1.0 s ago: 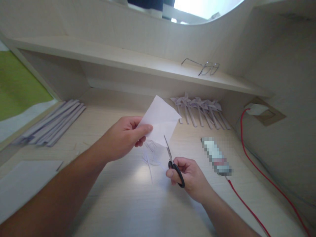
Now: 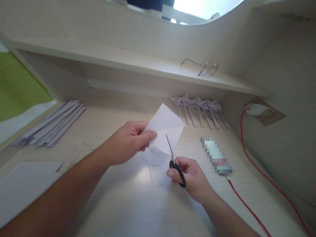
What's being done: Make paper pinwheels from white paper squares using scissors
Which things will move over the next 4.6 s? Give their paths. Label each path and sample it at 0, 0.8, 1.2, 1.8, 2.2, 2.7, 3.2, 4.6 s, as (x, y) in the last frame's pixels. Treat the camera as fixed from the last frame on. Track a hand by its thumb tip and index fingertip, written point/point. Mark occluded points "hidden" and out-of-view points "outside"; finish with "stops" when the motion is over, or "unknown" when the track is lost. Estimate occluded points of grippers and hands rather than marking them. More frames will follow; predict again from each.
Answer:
white paper square: (164, 130) (164, 131) (163, 129) (204, 173) (181, 227) (163, 203) (148, 168) (146, 165)
black-handled scissors: (174, 163) (174, 163) (173, 164) (239, 204) outside (183, 215) (189, 171) (186, 176)
left hand: (157, 135)/(148, 145) (156, 135)/(148, 146) (155, 133)/(148, 143) (210, 197)/(196, 192) outside/(172, 224) (169, 224)/(162, 212) (151, 174)/(146, 170) (149, 169)/(148, 162)
right hand: (165, 172)/(174, 177) (165, 171)/(174, 177) (164, 173)/(171, 178) (214, 193)/(209, 192) outside (176, 212)/(178, 211) (191, 177)/(194, 177) (158, 178)/(156, 178)

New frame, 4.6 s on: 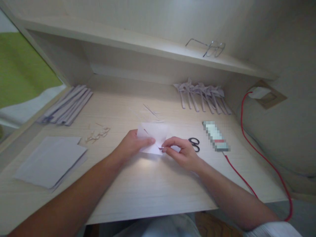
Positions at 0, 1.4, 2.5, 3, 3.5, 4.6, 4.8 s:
left hand: (156, 141)/(155, 138) (159, 141)/(154, 141) (158, 141)/(154, 144) (159, 142)/(157, 143) (159, 142)/(156, 144) (159, 142)/(154, 146) (160, 143)/(156, 145)

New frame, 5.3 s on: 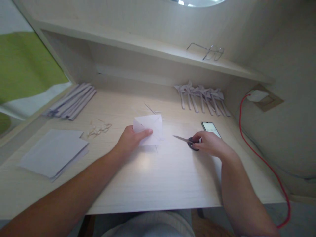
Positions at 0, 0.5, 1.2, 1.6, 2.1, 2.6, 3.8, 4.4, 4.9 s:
white paper square: (149, 130) (146, 127) (141, 122) (142, 122) (141, 122) (141, 122) (149, 132) (162, 150) (157, 131)
black-handled scissors: (188, 141) (184, 140) (174, 144) (173, 144) (173, 144) (173, 144) (180, 136) (173, 134) (173, 134)
left hand: (155, 131)/(152, 131) (152, 127)/(150, 125) (147, 122)/(145, 119) (147, 123)/(146, 119) (147, 121)/(146, 119) (147, 122)/(146, 120) (154, 132)/(152, 136) (158, 154)/(159, 155) (154, 131)/(154, 129)
right hand: (195, 144)/(194, 143) (188, 144)/(189, 145) (172, 154)/(178, 152) (171, 154)/(177, 151) (171, 154)/(177, 151) (171, 154)/(177, 152) (183, 141)/(185, 142) (175, 143)/(174, 137) (168, 135)/(173, 129)

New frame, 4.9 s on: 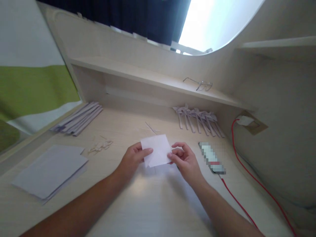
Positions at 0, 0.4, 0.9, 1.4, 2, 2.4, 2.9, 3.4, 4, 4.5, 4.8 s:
white paper square: (157, 151) (152, 154) (153, 155) (153, 155) (154, 157) (154, 156) (154, 155) stops
left hand: (155, 150)/(154, 148) (156, 154)/(156, 154) (155, 156)/(156, 155) (156, 156)/(156, 157) (158, 156)/(155, 160) (156, 156)/(153, 159) (156, 155)/(154, 157) (155, 156)/(154, 157) (156, 156)/(155, 156) stops
right hand: (167, 155)/(171, 149) (167, 166)/(160, 162) (162, 171)/(161, 169) (162, 169)/(161, 169) (163, 167)/(162, 167) (162, 167)/(162, 167) (163, 167)/(162, 166) (163, 167)/(163, 166) (163, 167)/(164, 167) (165, 164)/(167, 164) (166, 163)/(167, 162)

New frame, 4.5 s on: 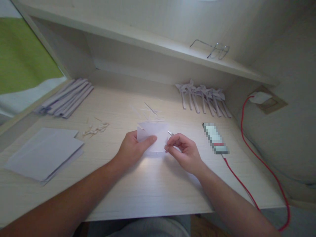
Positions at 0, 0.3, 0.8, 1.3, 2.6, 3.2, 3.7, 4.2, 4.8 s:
white paper square: (154, 137) (153, 136) (148, 132) (140, 124) (138, 123) (145, 128) (150, 135) (160, 154) (156, 139)
black-handled scissors: (172, 134) (172, 134) (179, 141) (179, 136) (172, 144) (180, 136) (179, 141) (175, 139) (175, 139)
left hand: (158, 138)/(156, 139) (159, 137)/(157, 136) (153, 131)/(151, 131) (145, 124)/(144, 121) (143, 122)/(142, 119) (148, 127)/(147, 127) (154, 135)/(152, 139) (159, 157)/(157, 159) (160, 141)/(159, 140)
right hand: (166, 147)/(169, 146) (167, 145)/(169, 144) (185, 147)/(186, 147) (176, 144)/(180, 140) (169, 154)/(176, 152) (181, 142)/(185, 142) (182, 146)/(186, 147) (171, 144)/(173, 141) (167, 144)/(168, 142)

